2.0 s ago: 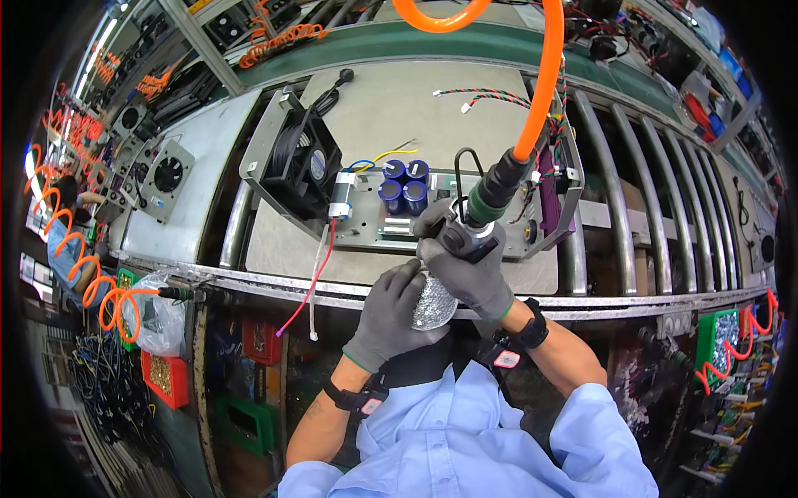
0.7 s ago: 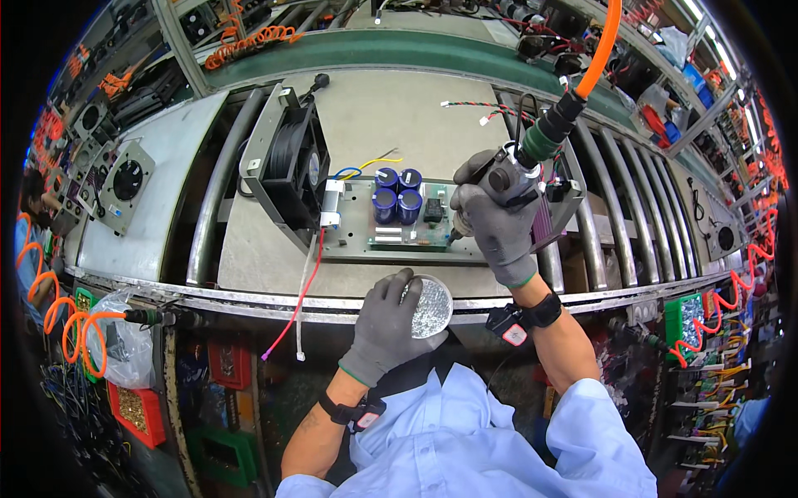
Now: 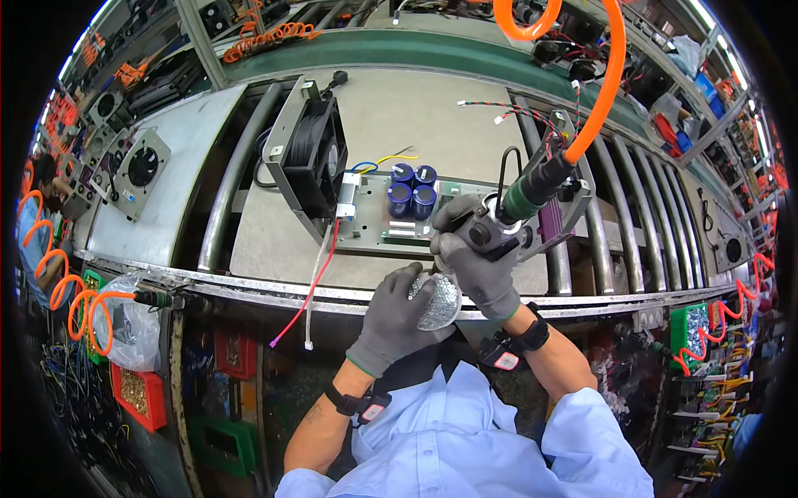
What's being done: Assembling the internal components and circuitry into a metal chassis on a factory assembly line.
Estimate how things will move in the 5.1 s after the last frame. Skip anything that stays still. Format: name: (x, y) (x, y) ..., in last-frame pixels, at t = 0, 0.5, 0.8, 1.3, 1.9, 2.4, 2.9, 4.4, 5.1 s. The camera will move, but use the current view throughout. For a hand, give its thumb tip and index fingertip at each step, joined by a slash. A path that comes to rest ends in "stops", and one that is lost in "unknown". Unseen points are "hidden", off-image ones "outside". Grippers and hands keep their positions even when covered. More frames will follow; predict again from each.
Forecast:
pneumatic screwdriver: (499, 222) (487, 203) (418, 149) (388, 135) (496, 219) (477, 202) (513, 113) (490, 180) (406, 87)
right hand: (438, 236)/(444, 219) (423, 218)/(431, 210) (369, 180)/(374, 160) (353, 171)/(360, 158) (431, 238)/(439, 232) (428, 225)/(440, 223) (471, 120)/(481, 114) (421, 201)/(438, 199) (376, 112)/(385, 105)

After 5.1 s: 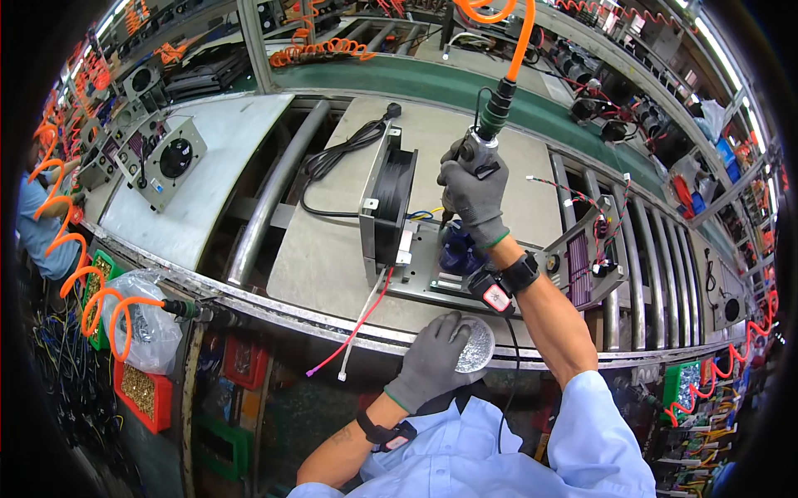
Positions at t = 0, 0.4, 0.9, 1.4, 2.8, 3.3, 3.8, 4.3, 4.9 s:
pneumatic screwdriver: (478, 147) (499, 108) (530, 39) (545, 47) hidden (553, 44) stops
small round dish of screws: (470, 344) (471, 346) (460, 340) (460, 347) (146, 443) (151, 445) (152, 461) stops
yellow and brown power cord leads: (433, 212) (433, 212) (433, 212) (433, 212) (425, 210) (424, 212) (425, 206) (458, 206) (453, 209)
left hand: (479, 370)/(467, 327) (479, 368)/(470, 321) (466, 363)/(455, 313) (468, 377)/(455, 321) (157, 437)/(134, 447) (147, 434)/(126, 447) (430, 325)/(429, 307) (444, 309)/(442, 290) (441, 247)/(412, 211)
right hand: (443, 164)/(453, 159) (450, 134)/(458, 130) (503, 37)/(506, 39) (535, 52)/(538, 58) (431, 211)/(448, 205) (440, 201)/(442, 193) (435, 196)/(437, 191) (468, 197)/(473, 196) (462, 195)/(461, 202)

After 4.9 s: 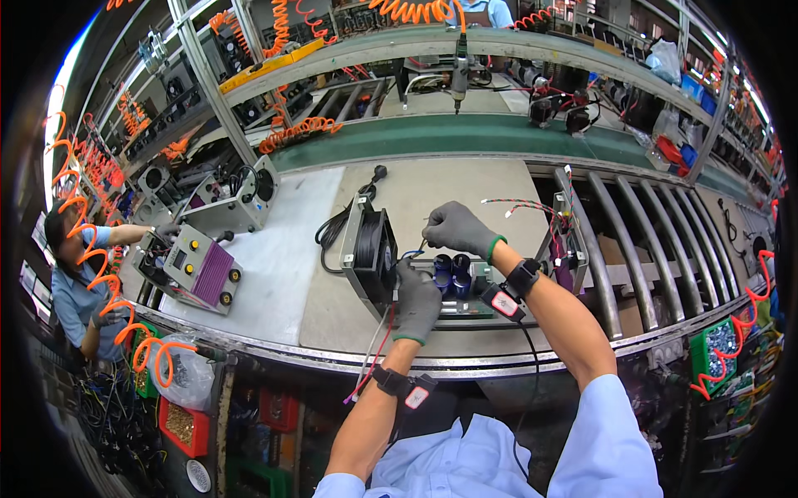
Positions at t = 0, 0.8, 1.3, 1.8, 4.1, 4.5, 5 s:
yellow and brown power cord leads: (421, 244) (416, 233) (424, 233) (420, 217) (432, 298) (447, 301) (454, 296)
left hand: (424, 278)/(396, 254) (417, 258)/(411, 240) (420, 256)/(416, 245) (423, 260)/(419, 246) (460, 331)/(456, 325) (456, 342)/(455, 329) (478, 344)/(467, 335)
right hand: (426, 231)/(430, 237) (419, 227)/(420, 230) (440, 211)/(450, 190) (412, 225)/(414, 232) (445, 241)/(448, 228) (449, 309)/(461, 312) (446, 298)/(447, 297)

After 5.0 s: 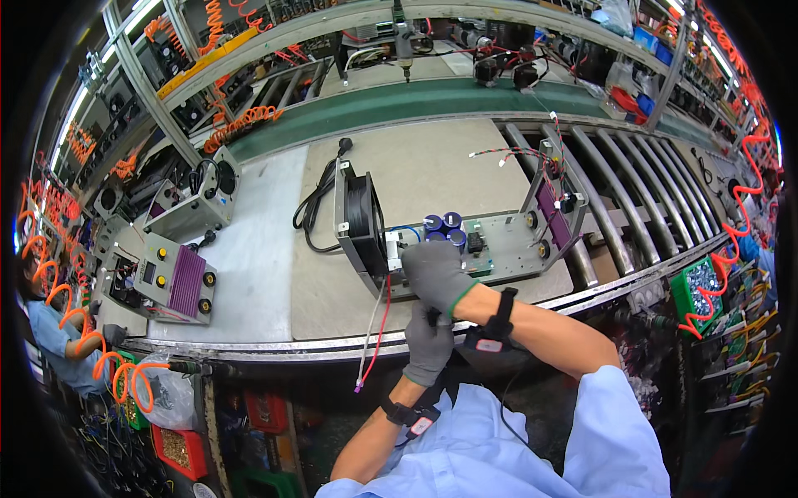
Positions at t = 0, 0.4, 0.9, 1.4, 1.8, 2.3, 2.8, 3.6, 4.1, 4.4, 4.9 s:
yellow and brown power cord leads: (415, 264) (419, 260) (443, 278) (446, 242) (447, 246) (449, 236) (449, 234) (449, 240) stops
left hand: (448, 310)/(435, 302) (435, 301)/(433, 292) (437, 274)/(440, 281) (438, 243)/(445, 249) (429, 245)/(440, 251) (431, 259)/(429, 255) (429, 281)/(427, 268) stops
right hand: (407, 268)/(408, 266) (438, 265)/(445, 265) (461, 276)/(462, 270) (449, 278)/(454, 271) (451, 285)/(461, 296) (459, 265)/(461, 258) (460, 266)/(453, 257) (462, 269)/(453, 259) (464, 272)/(454, 265) stops

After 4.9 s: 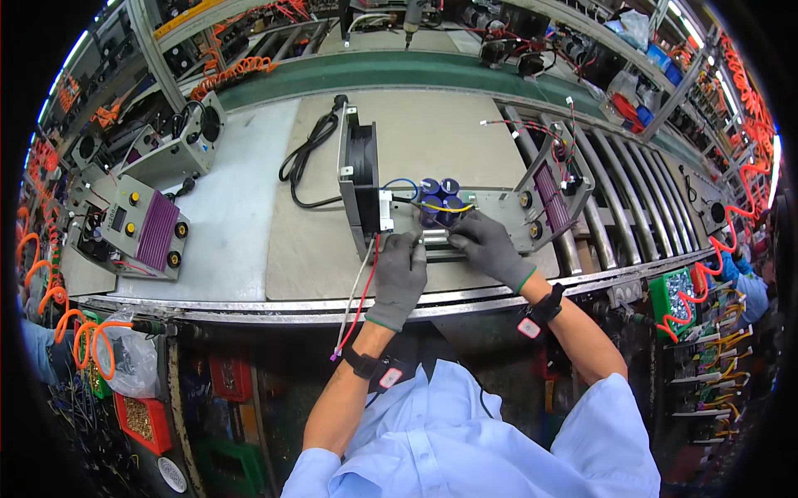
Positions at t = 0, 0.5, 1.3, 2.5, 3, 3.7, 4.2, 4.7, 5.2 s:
yellow and brown power cord leads: (444, 210) (436, 213) (432, 181) (413, 189) (408, 187) (423, 185) stops
white ribbon cable: (352, 293) (352, 293) (352, 293) (352, 293) (352, 293) (364, 265) (400, 296) (425, 290) (435, 281)
red wire with pink connector: (364, 296) (364, 296) (364, 296) (364, 296) (369, 282) (373, 268) (413, 343) (422, 322) (374, 235)
left hand: (418, 245)/(416, 232) (417, 223)/(417, 206) (416, 213)/(411, 199) (406, 232)/(400, 227) (405, 240)/(399, 217) (354, 285)/(349, 281) (398, 276)/(399, 284) (421, 253)/(417, 266) (424, 237)/(426, 251)
right hand: (454, 241)/(453, 231) (451, 203)/(454, 210) (434, 162)/(435, 165) (404, 167)/(406, 172) (402, 164)/(407, 170) (424, 239)/(421, 246) (415, 338)/(420, 341) (435, 333)/(426, 329) (458, 338)/(431, 330)

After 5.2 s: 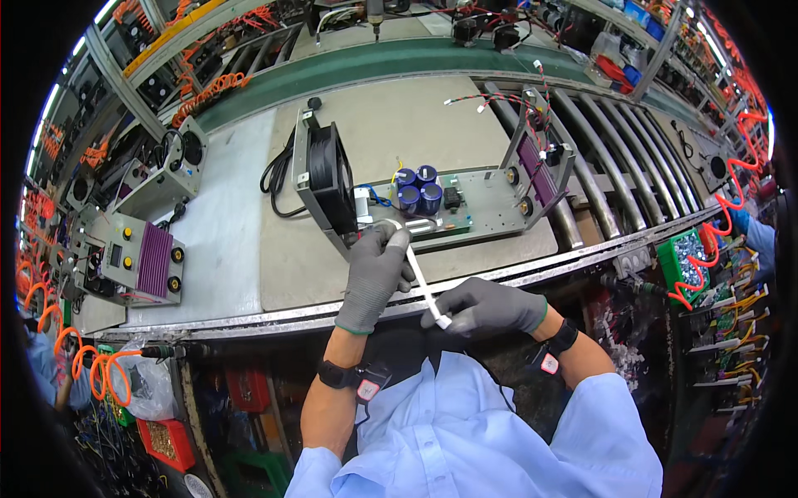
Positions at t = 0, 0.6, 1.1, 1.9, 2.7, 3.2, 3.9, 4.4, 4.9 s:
white ribbon cable: (419, 274) (430, 255) (427, 179) (416, 191) (413, 185) stops
red wire with pink connector: (354, 234) hidden hidden hidden (432, 261) (415, 210) (416, 213) (413, 206) (413, 206)
left hand: (404, 230)/(410, 243) (414, 207)/(415, 215) (400, 217)/(395, 189) (398, 250)/(390, 226) (419, 249)/(419, 259) (420, 254)/(416, 245) (421, 257)/(415, 245) (405, 256)/(404, 242) (392, 254)/(386, 240)
right hand: (452, 330)/(424, 324) (445, 289)/(447, 297) (448, 217)/(446, 217) (458, 239)/(446, 220) (472, 286)/(474, 283) (465, 194)/(463, 189) (457, 199)/(460, 195) (499, 283)/(505, 270) (600, 337)/(605, 336)

